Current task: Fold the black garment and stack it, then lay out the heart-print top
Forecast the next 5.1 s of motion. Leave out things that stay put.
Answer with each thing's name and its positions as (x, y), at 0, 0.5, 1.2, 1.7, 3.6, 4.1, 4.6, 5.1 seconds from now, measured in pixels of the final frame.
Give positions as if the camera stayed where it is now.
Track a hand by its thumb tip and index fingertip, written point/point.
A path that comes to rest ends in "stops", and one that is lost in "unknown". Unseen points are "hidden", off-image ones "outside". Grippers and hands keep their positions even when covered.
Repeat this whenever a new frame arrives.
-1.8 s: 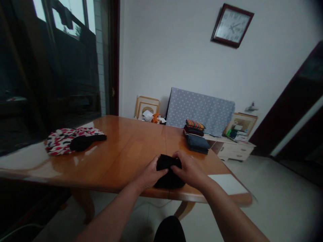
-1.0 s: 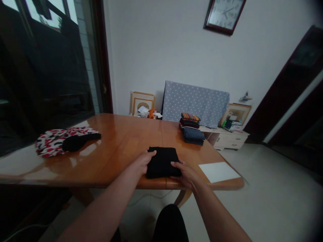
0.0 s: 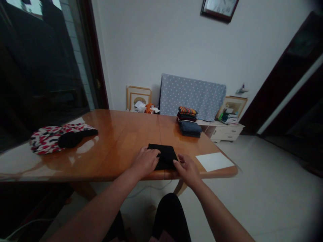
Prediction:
black garment: (164, 156) (163, 156) (161, 157) (162, 157) (169, 149) (178, 134) (192, 119) (192, 120)
left hand: (160, 159)/(163, 156) (160, 164)/(163, 157) (156, 171)/(163, 162) (154, 175)/(162, 161) (166, 145)/(166, 141) (174, 130)/(173, 126) (187, 117)/(185, 114) (188, 118)/(187, 116)
right hand: (176, 161)/(178, 155) (174, 164)/(172, 157) (178, 173)/(172, 159) (171, 169)/(167, 162) (184, 149)/(179, 151) (188, 140)/(187, 139) (201, 123)/(201, 122) (202, 121)/(201, 122)

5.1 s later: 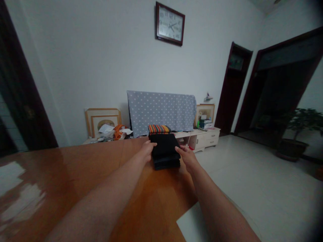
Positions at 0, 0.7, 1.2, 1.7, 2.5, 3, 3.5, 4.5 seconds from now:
black garment: (165, 145) (167, 149) (167, 149) (169, 150) (165, 153) stops
left hand: (159, 144)/(157, 141) (160, 147)/(159, 146) (159, 141)/(160, 138) (166, 150)/(165, 145) (125, 169)/(129, 167) (48, 226)/(58, 225) outside unknown
right hand: (176, 148)/(176, 147) (182, 149)/(181, 150) (178, 154)/(178, 147) (181, 156)/(179, 149) (179, 152)/(179, 145) (113, 216)/(113, 225) outside outside

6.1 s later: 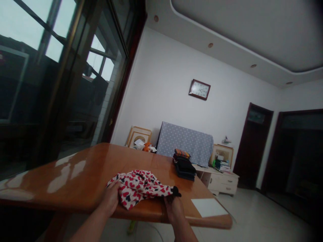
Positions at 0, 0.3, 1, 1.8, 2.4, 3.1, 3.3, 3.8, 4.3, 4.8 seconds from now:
heart-print top with black trim: (140, 186) (142, 187) (144, 193) (136, 192) (150, 193) (153, 197) (152, 195) (151, 181) (148, 180) (152, 193)
right hand: (173, 190)/(172, 190) (175, 192)/(172, 192) (169, 196)/(170, 194) (170, 199)/(175, 193) unknown

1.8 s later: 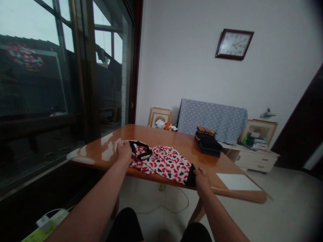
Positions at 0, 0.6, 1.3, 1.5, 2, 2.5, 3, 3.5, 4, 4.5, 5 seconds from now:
heart-print top with black trim: (161, 163) (172, 164) (177, 166) (176, 165) (175, 153) (172, 153) (177, 163) (176, 158) (161, 151) (164, 151) (164, 161)

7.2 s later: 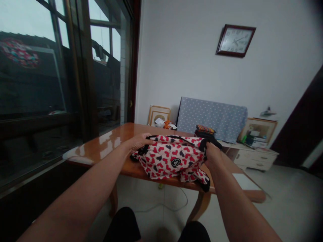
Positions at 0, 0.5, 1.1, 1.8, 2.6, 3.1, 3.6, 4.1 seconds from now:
heart-print top with black trim: (171, 158) (166, 160) (170, 163) (177, 164) (175, 150) (169, 154) (166, 142) (167, 143)
left hand: (156, 143)/(156, 140) (162, 136)/(162, 134) (160, 148)/(161, 143) (148, 147)/(146, 147) (141, 133)/(143, 131) (150, 122)/(149, 123) (150, 141)/(147, 146) (151, 150)/(150, 152)
right hand: (203, 143)/(201, 142) (185, 150)/(184, 149) (182, 149)/(182, 152) (201, 147)/(200, 149) (202, 139)/(200, 138) (190, 131)/(188, 131) (187, 145)/(187, 145) (183, 154)/(183, 151)

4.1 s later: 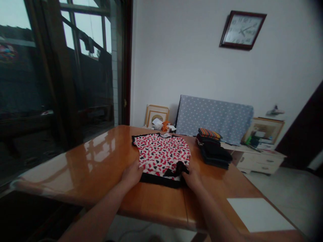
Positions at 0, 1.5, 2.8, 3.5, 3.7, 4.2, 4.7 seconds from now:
heart-print top with black trim: (163, 157) (152, 167) (159, 171) (160, 174) (159, 172) (157, 171) (147, 164)
left hand: (142, 167)/(140, 170) (135, 188)/(132, 182) (134, 186)/(132, 179) (119, 183)/(119, 182) (121, 182)/(120, 181) (144, 169)/(143, 168) (163, 160)/(163, 162)
right hand: (183, 172)/(183, 167) (163, 198)/(171, 193) (221, 204)/(221, 203) (216, 204)/(217, 199) (218, 206)/(216, 200) (214, 198)/(211, 193) (168, 181)/(164, 176)

